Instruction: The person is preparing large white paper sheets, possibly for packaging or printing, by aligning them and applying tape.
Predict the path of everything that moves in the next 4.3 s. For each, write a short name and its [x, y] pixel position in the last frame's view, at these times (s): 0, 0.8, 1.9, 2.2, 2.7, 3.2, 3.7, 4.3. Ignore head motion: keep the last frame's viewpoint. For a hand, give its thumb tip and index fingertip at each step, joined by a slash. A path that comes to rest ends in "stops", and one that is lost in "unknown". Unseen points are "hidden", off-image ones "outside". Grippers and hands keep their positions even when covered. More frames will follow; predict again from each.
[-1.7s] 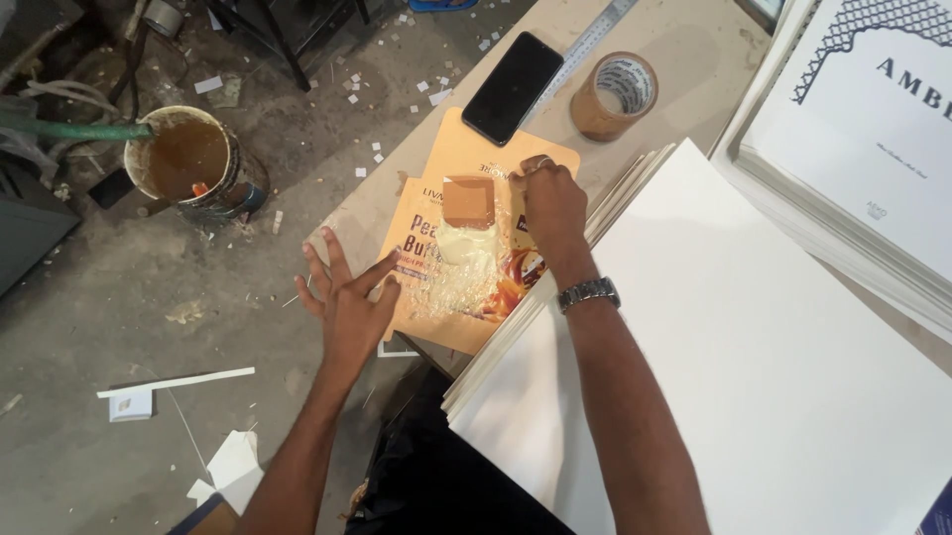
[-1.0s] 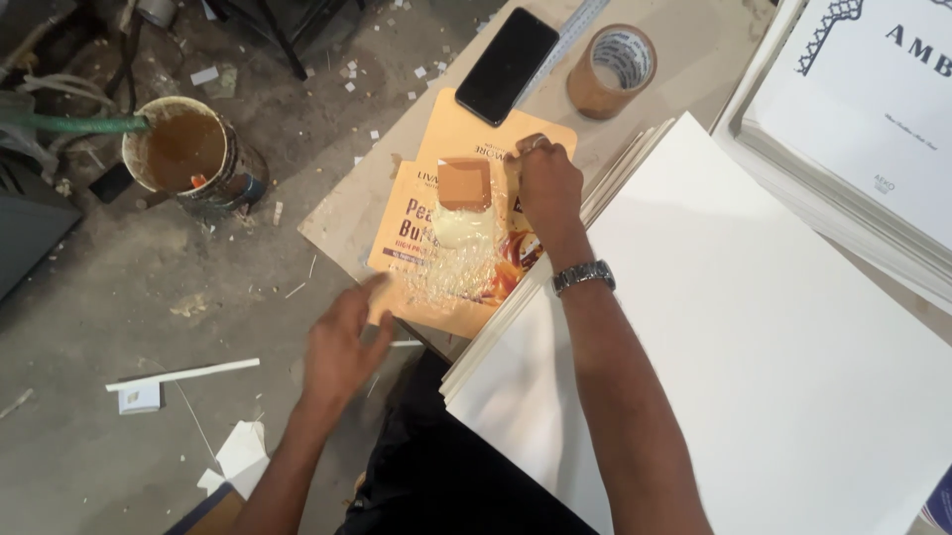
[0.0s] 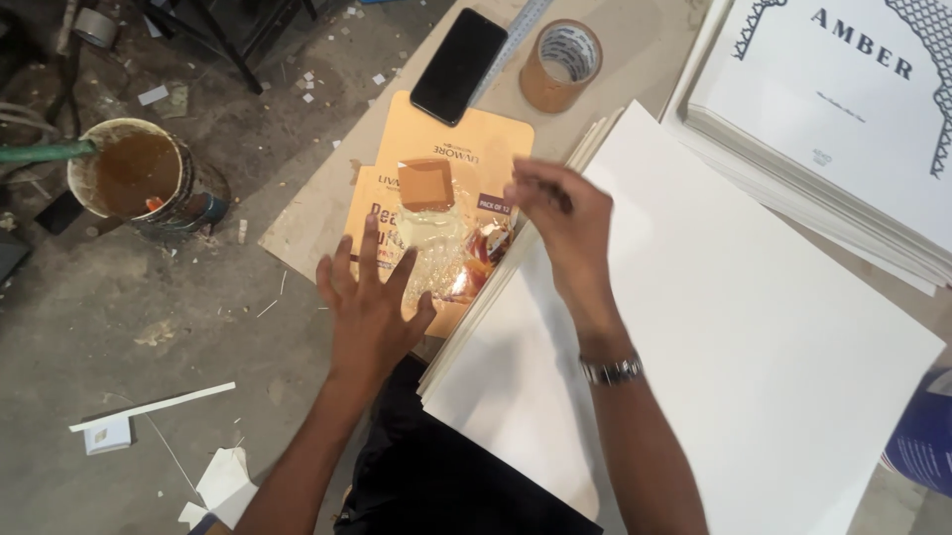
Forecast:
left hand: [424, 298]/[409, 255] [411, 296]/[416, 272] [609, 130]/[618, 115] [605, 130]/[617, 119] [599, 139]/[608, 138] [602, 123]/[616, 123] [603, 122]/[620, 117] [565, 170]/[582, 169]
right hand: [513, 192]/[517, 168] [593, 280]/[597, 237] [645, 261]/[643, 239] [647, 260]/[652, 239] stops

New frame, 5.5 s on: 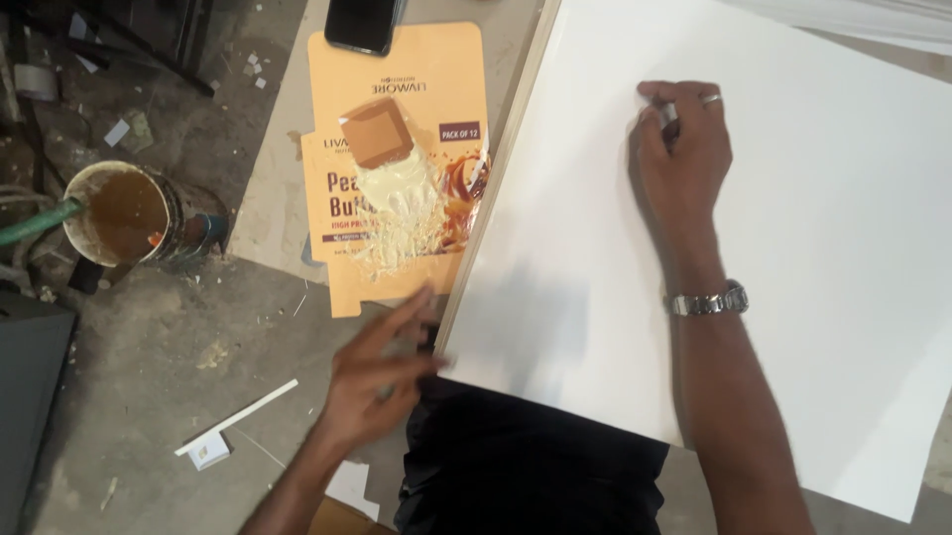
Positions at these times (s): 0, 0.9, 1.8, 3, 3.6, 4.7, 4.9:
left hand: [415, 378]/[445, 361] [498, 51]/[534, 12] outside [413, 407]/[427, 409] [461, 408]/[472, 369] [512, 68]/[534, 31] [529, 16]/outside
right hand: [653, 113]/[643, 96] [628, 106]/[628, 97] [624, 104]/[627, 94] [616, 124]/[633, 95] [512, 413]/[535, 310] [514, 418]/[538, 318] [515, 422]/[536, 328]

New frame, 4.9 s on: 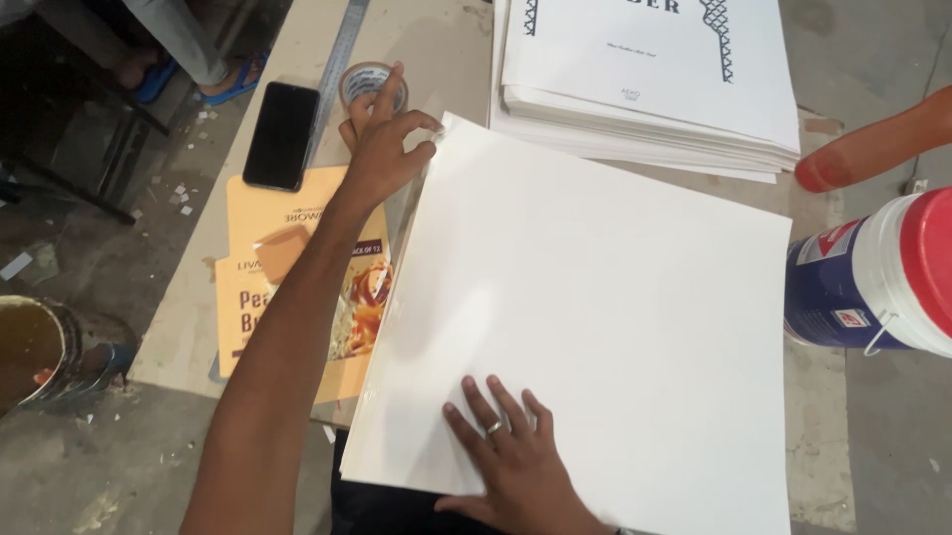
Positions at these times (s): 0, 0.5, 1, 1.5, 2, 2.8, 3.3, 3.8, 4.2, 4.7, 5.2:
large white sheet printed AMBER: [583, 327] [583, 327] [583, 327] [583, 327] [670, 292] [622, 80] [633, 66] [652, 50] [624, 27] [644, 50] [644, 50]
left hand: [430, 155]/[438, 139] [430, 139]/[444, 132] [450, 301]/[456, 233] [450, 477]/[480, 405] [513, 513]/[525, 481] [493, 435]/[461, 375] [471, 407]/[465, 380] [468, 408]/[463, 383] [470, 418]/[461, 386] [482, 423]/[467, 378] [501, 421]/[474, 355]
right hand: [439, 508]/[452, 407] [436, 503]/[455, 414] [442, 514]/[473, 399] [490, 505]/[487, 404] [612, 383]/[611, 376] [562, 117]/[551, 100] [561, 123]/[569, 99] [563, 121]/[585, 92] [565, 114]/[586, 83] [505, 159]/[507, 138] [479, 262]/[480, 232]

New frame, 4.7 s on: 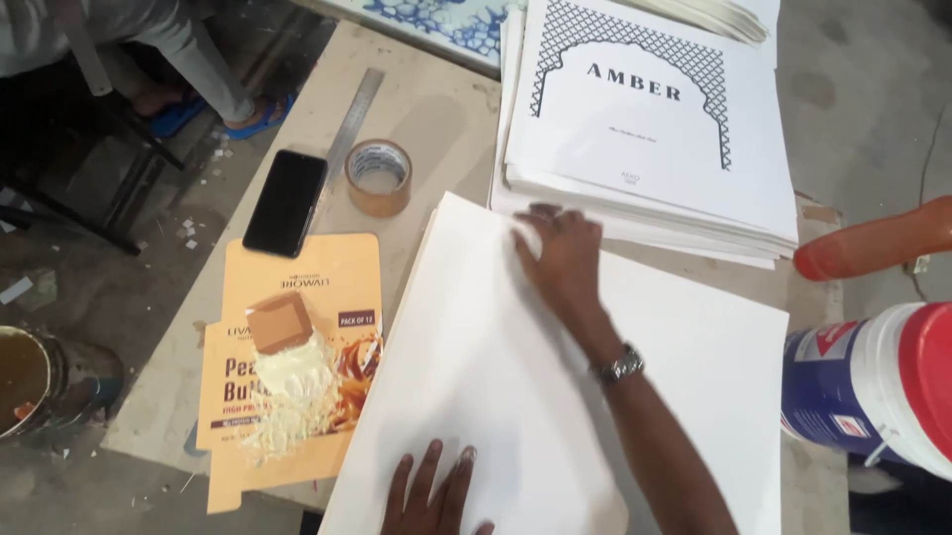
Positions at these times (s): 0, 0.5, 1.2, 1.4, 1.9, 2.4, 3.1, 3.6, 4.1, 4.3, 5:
left hand: [474, 507]/[462, 460] [493, 521]/[469, 452] [324, 404]/[309, 369] [323, 404]/[311, 372] [284, 394]/[315, 366] [443, 216]/[452, 193] [442, 216]/[453, 203] [442, 204]/[459, 191] [441, 202]/[459, 189] [440, 204]/[457, 194] [400, 319]/[417, 316]
right hand: [516, 238]/[519, 217] [482, 341]/[485, 310] [478, 340]/[486, 309] [478, 341]/[487, 309] [477, 342]/[488, 308] [480, 349]/[487, 311] [479, 349]/[488, 312] [480, 350]/[489, 313] [484, 349]/[496, 311] [484, 350]/[499, 307] [491, 344]/[502, 305]

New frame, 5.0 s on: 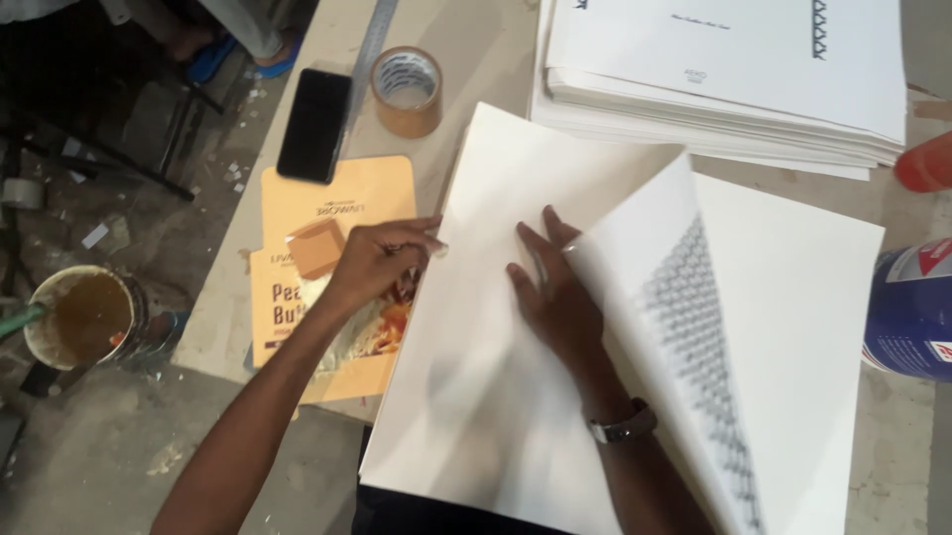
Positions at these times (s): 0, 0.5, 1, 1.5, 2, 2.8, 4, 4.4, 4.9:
large white sheet printed AMBER: [617, 345] [617, 345] [617, 345] [617, 345] [617, 345] [617, 345] [617, 345] [694, 311] [734, 47]
left hand: [418, 250]/[436, 247] [373, 407]/[387, 406] [351, 457]/[374, 441] [347, 431]/[368, 396] [450, 138]/[472, 120] [402, 343]/[414, 328] [499, 516]/[524, 419] [513, 480]/[531, 438] [541, 437]/[538, 386]
right hand: [513, 271]/[523, 229] [513, 269]/[522, 233] [522, 278]/[530, 242] [506, 266]/[536, 222] [493, 268]/[529, 217] [493, 269]/[531, 217] [571, 400]/[576, 341] [571, 485]/[563, 408] [629, 153]/[621, 141]

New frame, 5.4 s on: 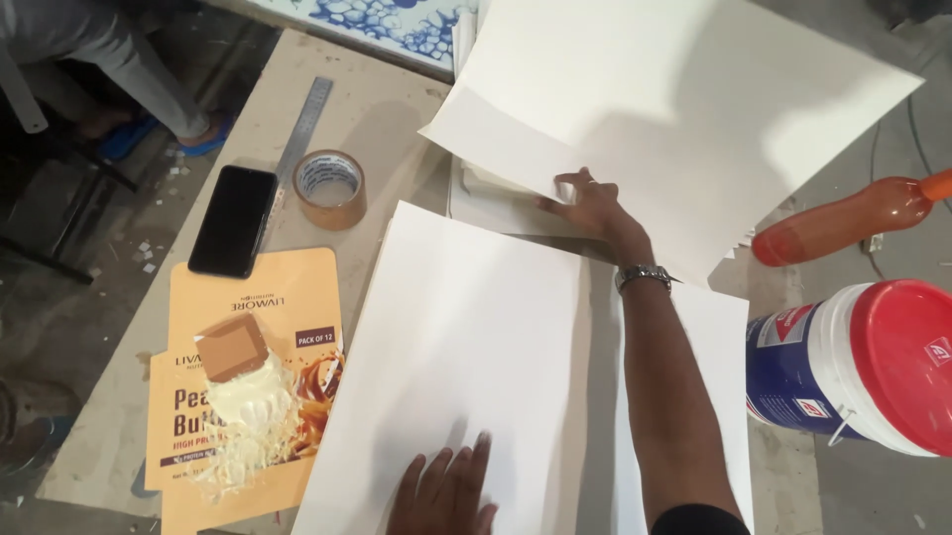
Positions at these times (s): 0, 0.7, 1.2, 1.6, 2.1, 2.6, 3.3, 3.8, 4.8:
left hand: [488, 509]/[479, 444] [518, 299]/[479, 255] [517, 295]/[485, 252] [518, 294]/[489, 254] [519, 293]/[491, 255] [519, 292]/[493, 255] [522, 297]/[498, 251] stops
right hand: [534, 204]/[558, 184] [543, 207]/[566, 185] [542, 210]/[566, 180] [540, 220]/[566, 181] [545, 226]/[568, 181] [551, 217]/[567, 180] [550, 213]/[567, 179] stops

